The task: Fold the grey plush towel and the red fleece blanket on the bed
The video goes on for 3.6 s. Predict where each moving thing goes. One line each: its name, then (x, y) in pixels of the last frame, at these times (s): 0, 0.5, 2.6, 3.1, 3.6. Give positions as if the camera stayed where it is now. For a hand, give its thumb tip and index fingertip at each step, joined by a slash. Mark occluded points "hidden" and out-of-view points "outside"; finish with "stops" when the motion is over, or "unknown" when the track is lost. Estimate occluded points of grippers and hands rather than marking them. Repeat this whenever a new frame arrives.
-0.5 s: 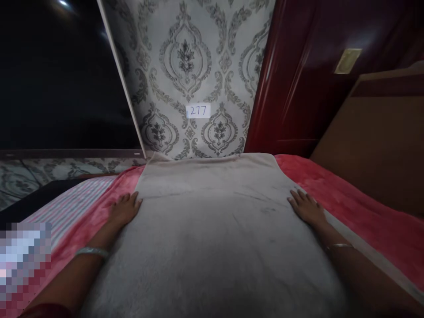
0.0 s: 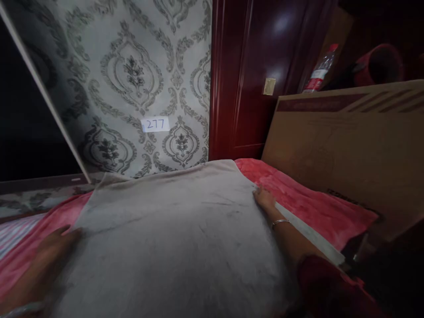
grey plush towel: (182, 237) (182, 233) (192, 233) (192, 234) (184, 228)
right hand: (255, 191)/(259, 185) (248, 185)/(249, 178) (252, 185)/(250, 183) unknown

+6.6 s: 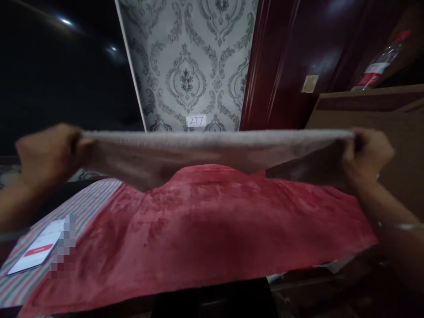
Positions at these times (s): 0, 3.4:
grey plush towel: (215, 148) (207, 209)
left hand: (96, 141)/(88, 147) (125, 214)/(121, 214)
right hand: (343, 139)/(343, 135) (299, 210)/(303, 205)

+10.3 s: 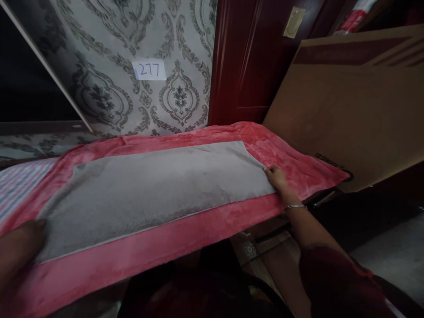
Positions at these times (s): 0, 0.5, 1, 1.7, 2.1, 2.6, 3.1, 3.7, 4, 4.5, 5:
grey plush towel: (166, 190) (186, 186) (184, 188) (182, 186) (181, 185) (180, 183) (171, 182) (173, 189) (179, 189) (190, 187) (170, 187)

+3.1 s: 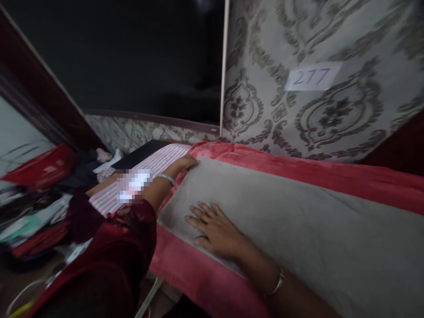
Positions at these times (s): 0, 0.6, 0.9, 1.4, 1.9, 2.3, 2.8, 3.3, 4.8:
grey plush towel: (295, 228) (286, 232) (298, 240) (317, 249) (285, 228) (279, 221) (279, 208) (275, 204) (265, 210)
right hand: (192, 246)/(185, 220) (194, 245)/(186, 222) (193, 245)/(186, 222) (201, 260)/(192, 234) (318, 255)/(307, 225) (365, 296)/(350, 260) outside outside outside

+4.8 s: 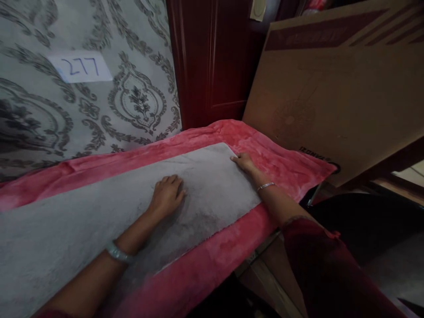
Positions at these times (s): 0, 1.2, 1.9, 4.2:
grey plush towel: (129, 221) (142, 213) (148, 203) (157, 226)
left hand: (183, 190)/(183, 182) (179, 159)/(177, 159) (194, 174)/(194, 163) outside
right hand: (231, 158)/(233, 163) (231, 155)/(233, 159) (236, 159)/(238, 164) (209, 158)/(209, 153)

